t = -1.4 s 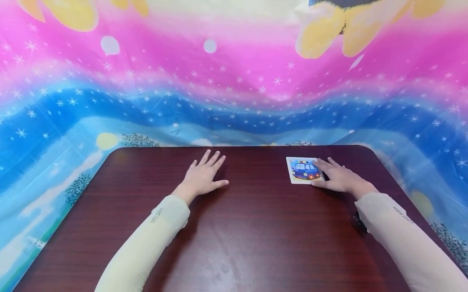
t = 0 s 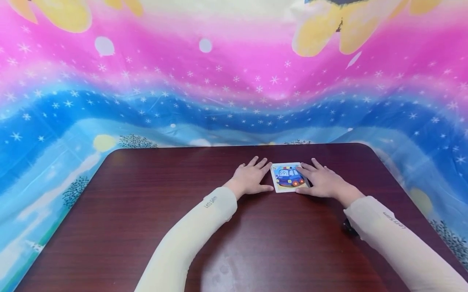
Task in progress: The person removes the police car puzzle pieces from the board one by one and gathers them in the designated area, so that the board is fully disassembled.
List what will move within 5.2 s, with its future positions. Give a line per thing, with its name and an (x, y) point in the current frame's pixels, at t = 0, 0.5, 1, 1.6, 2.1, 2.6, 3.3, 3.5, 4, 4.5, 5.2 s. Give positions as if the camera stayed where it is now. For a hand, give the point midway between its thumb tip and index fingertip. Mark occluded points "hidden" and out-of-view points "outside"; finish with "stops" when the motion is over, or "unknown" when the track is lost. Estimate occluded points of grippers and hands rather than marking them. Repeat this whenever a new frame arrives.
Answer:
police car puzzle board: (290, 177) (282, 184) (275, 188) (267, 198) (259, 207) (253, 215) (244, 225) stops
right hand: (299, 179) (290, 186) (284, 190) (279, 199) (275, 211) (270, 218) (260, 227) (259, 228) (259, 226) (244, 215) (235, 217)

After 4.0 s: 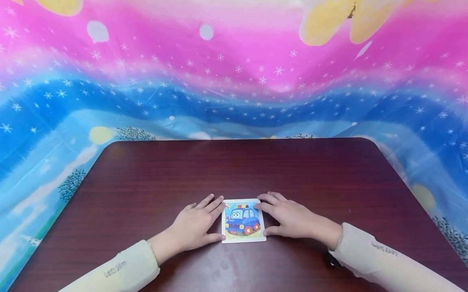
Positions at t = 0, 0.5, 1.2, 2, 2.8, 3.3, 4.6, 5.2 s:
blue corner puzzle piece with yellow patch: (232, 208) (232, 208) (232, 208) (233, 206) (232, 205) (234, 203) (271, 190) (281, 201)
right hand: (260, 221) (245, 210) (236, 212) (235, 211) (234, 205) (237, 200) (276, 186) (285, 196)

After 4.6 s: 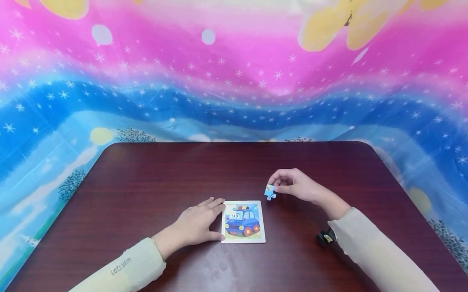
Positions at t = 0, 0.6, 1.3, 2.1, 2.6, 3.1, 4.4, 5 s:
blue corner puzzle piece with yellow patch: (270, 192) (280, 203) (279, 204) (280, 207) stops
right hand: (274, 188) (283, 198) (281, 196) (243, 208) (240, 214) (240, 214) (242, 207) (246, 203)

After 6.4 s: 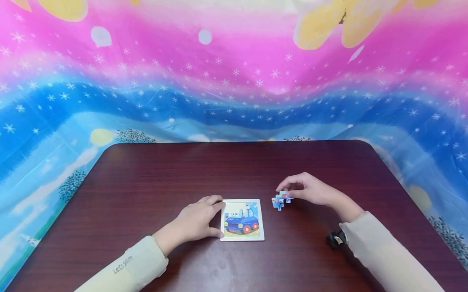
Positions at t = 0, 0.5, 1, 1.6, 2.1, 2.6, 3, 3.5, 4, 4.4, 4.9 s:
puzzle piece with red siren light: (284, 196) (293, 199) (294, 200) stops
right hand: (284, 194) (294, 197) (295, 199) (291, 193) (261, 197) (251, 213) (252, 214) (252, 214) (252, 213) (249, 208) (250, 206)

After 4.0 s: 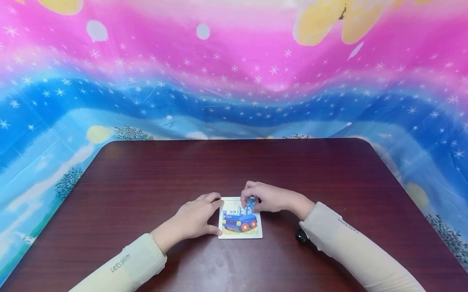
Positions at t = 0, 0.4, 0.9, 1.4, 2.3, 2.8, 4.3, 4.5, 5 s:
light blue corner puzzle piece: (251, 203) (250, 202) (249, 203) (253, 200) (275, 186) (290, 184) (311, 197) stops
right hand: (250, 211) (247, 206) (248, 203) (251, 199) (273, 182) (290, 180) (311, 193) stops

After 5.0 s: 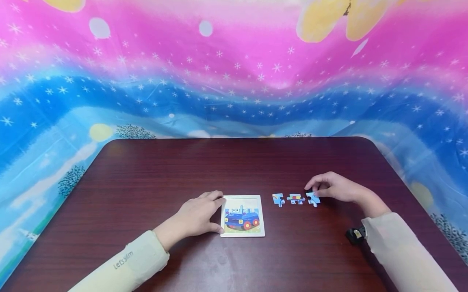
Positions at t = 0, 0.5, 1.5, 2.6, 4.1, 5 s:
right hand: (313, 193) (306, 191) (255, 195) (239, 214) stops

